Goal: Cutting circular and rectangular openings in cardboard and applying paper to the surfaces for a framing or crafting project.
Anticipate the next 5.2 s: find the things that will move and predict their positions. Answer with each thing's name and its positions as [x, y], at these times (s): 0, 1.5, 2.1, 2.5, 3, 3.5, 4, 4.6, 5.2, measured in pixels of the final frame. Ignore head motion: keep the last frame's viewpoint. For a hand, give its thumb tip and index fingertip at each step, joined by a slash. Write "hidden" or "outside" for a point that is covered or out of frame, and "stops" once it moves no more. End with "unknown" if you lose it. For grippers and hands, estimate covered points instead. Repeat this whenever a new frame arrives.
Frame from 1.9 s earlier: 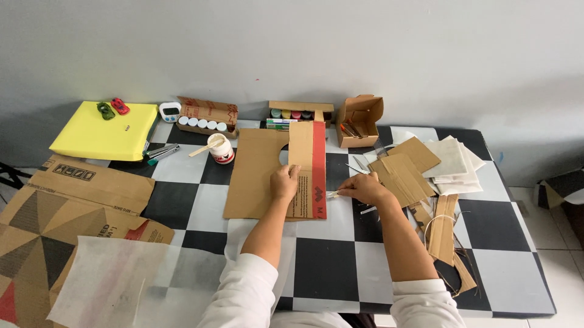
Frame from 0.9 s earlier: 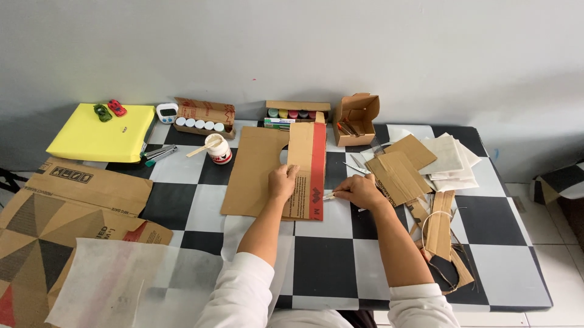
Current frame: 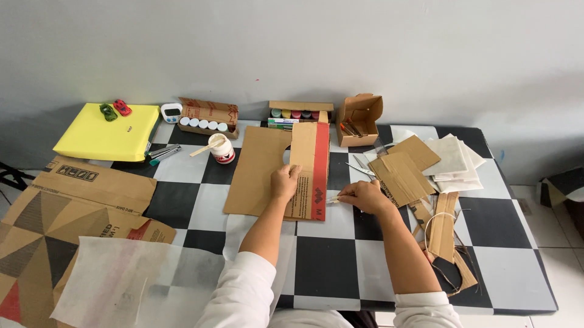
cardboard strip with red stripe: [309, 171] [307, 170] [308, 172] [309, 172] [306, 166] [359, 197] [373, 198] stops
cardboard sheet with round hole: [263, 172] [263, 172] [263, 172] [263, 172] [263, 172] [282, 176] [285, 177] [186, 137] [78, 232]
utility knife: [342, 199] [342, 205] [342, 210] [343, 211] [368, 201] [397, 211] stops
left hand: [303, 167]/[294, 176] [301, 167]/[292, 177] [302, 168]/[294, 177] [302, 168]/[295, 176] [293, 165]/[293, 176] [255, 162]/[251, 169] [249, 178]/[247, 171] [166, 192]/[160, 185] [101, 259]/[35, 291]
right hand: [339, 200]/[339, 200] [339, 205]/[342, 207] [338, 210]/[339, 210] [341, 211]/[344, 211] [372, 200]/[373, 198] [371, 195]/[375, 188] [324, 199]/[332, 179] [285, 186]/[289, 168] [150, 245]/[150, 215]

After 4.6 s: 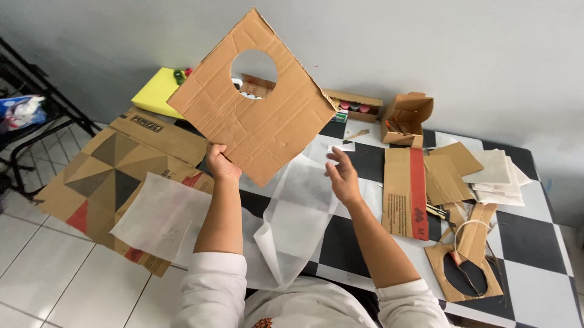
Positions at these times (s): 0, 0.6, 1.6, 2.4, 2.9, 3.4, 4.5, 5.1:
cardboard strip with red stripe: [405, 193] [405, 193] [405, 193] [405, 193] [405, 193] [401, 190] [364, 143] [349, 136]
cardboard sheet with round hole: [253, 100] [155, 164] [160, 164] stops
translucent paper sheet: [294, 219] [294, 219] [306, 202] [299, 183] [307, 157] [287, 159] [284, 155] [284, 155]
white paper strip: [342, 148] [342, 148] [342, 148] [354, 146] [469, 167] [464, 168] stops
small cardboard sliver: [358, 134] [358, 134] [358, 134] [369, 144] [478, 169] hidden hidden hidden
left hand: [226, 146]/[221, 140] [159, 195]/[107, 208] [346, 137]/[337, 130] [298, 141]/[298, 143] [332, 137]/[323, 119] [319, 165]/[320, 155] [333, 135]/[351, 153] [340, 148]/[343, 154]
right hand: [328, 163]/[334, 147] [201, 192]/[204, 167] [340, 139]/[324, 137] [363, 154]/[359, 152] [481, 175]/[483, 171] [410, 182]/[424, 172] [384, 153]/[385, 152] [399, 157]/[398, 155]

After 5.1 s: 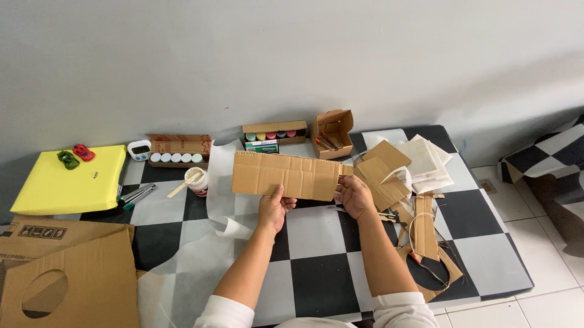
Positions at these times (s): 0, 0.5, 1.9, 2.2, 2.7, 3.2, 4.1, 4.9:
cardboard strip with red stripe: [287, 176] [270, 175] [264, 176] [264, 176] [262, 175] [261, 176] [261, 178] [263, 174]
black-handled scissors: [349, 202] [354, 189] [359, 169] [375, 158] [379, 181] [350, 196] [332, 208] [331, 190]
plain rectangular cardboard scrap: [381, 182] [381, 182] [367, 159] [375, 169] [363, 175] stops
left hand: [282, 186]/[287, 189] [271, 184]/[279, 187] [266, 188]/[275, 186] stops
right hand: [342, 179]/[340, 176] [360, 184]/[358, 176] [355, 180]/[377, 140] [374, 157]/[381, 149] [372, 175]/[368, 168] [342, 184]/[344, 179] [339, 222]/[342, 211] [322, 203]/[326, 188]

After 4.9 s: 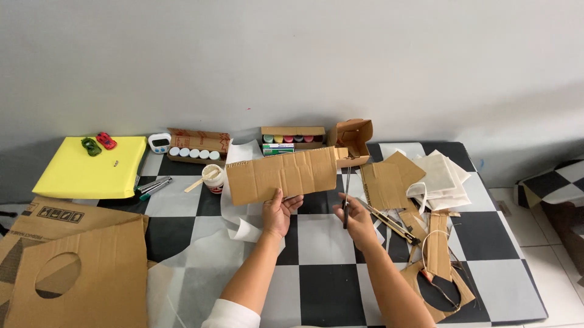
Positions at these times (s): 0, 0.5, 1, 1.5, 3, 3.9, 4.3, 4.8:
cardboard strip with red stripe: [282, 177] [261, 186] [258, 178] [261, 179] [274, 182] [277, 184] stops
black-handled scissors: [346, 198] [330, 178] [319, 201] [321, 200] [330, 199] [333, 197] [334, 197] [347, 192]
left hand: [279, 189]/[288, 186] [289, 190]/[294, 185] [287, 183]/[287, 178] [289, 183]/[291, 180] [301, 190]/[305, 190] [306, 194]/[307, 191] [307, 197]/[308, 194] [304, 196]/[307, 196]
right hand: [336, 210]/[340, 195] [314, 187]/[319, 178] [308, 212]/[309, 203] [310, 210]/[311, 201] [316, 205]/[320, 202] [318, 203]/[322, 203] [320, 204]/[324, 204] [351, 190]/[336, 186]

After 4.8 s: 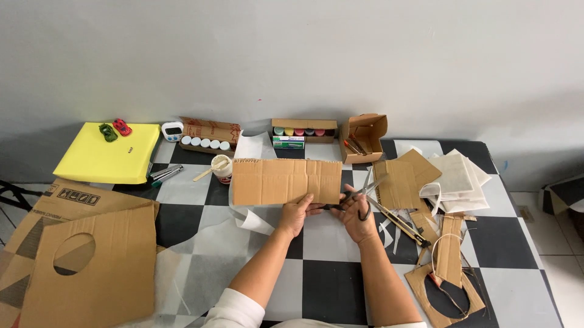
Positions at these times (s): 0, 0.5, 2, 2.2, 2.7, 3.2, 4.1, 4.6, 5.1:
cardboard strip with red stripe: [287, 182] [305, 180] [295, 161] [292, 161] [292, 161] [301, 167] [307, 168] [312, 172] [314, 172]
black-handled scissors: [359, 193] [375, 189] [318, 211] [317, 211] [317, 212] [316, 204] [318, 201] [321, 200] [322, 198]
left hand: [314, 194]/[317, 194] [298, 190]/[297, 189] [291, 174]/[289, 175] [288, 174]/[288, 176] [287, 173]/[286, 174] [296, 179]/[295, 179] [302, 180]/[298, 178] [307, 185]/[303, 185] [309, 188]/[303, 185]
right hand: [363, 191]/[347, 185] [349, 195]/[360, 189] [308, 227]/[310, 218] [307, 227]/[309, 220] [306, 228]/[311, 224] [304, 216]/[307, 214] [305, 214]/[308, 213] [307, 212]/[311, 210] [308, 212]/[312, 209]

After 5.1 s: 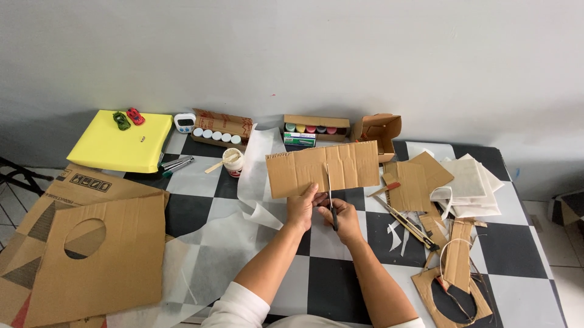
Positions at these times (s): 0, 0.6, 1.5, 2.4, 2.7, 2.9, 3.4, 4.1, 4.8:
cardboard strip with red stripe: [323, 169] [327, 170] [333, 176] [335, 177] [333, 177] [332, 176] [317, 169] [322, 172] [333, 179]
black-handled scissors: [330, 196] [331, 194] [338, 194] [340, 194] [339, 193] [339, 193] [333, 208] [338, 199] [341, 190]
left hand: [317, 185]/[311, 182] [319, 187]/[311, 180] [323, 195]/[317, 189] [327, 196]/[320, 188] [325, 193]/[318, 185] [326, 193]/[316, 184] [315, 183]/[303, 175] [316, 188]/[312, 187] [328, 196]/[325, 194]
right hand: [315, 209]/[319, 206] [317, 207]/[323, 205] [320, 202]/[328, 205] [323, 200]/[330, 206] [321, 200]/[331, 207] [322, 201]/[331, 208] [330, 219]/[326, 219] [331, 213]/[330, 210] [326, 197]/[330, 196]

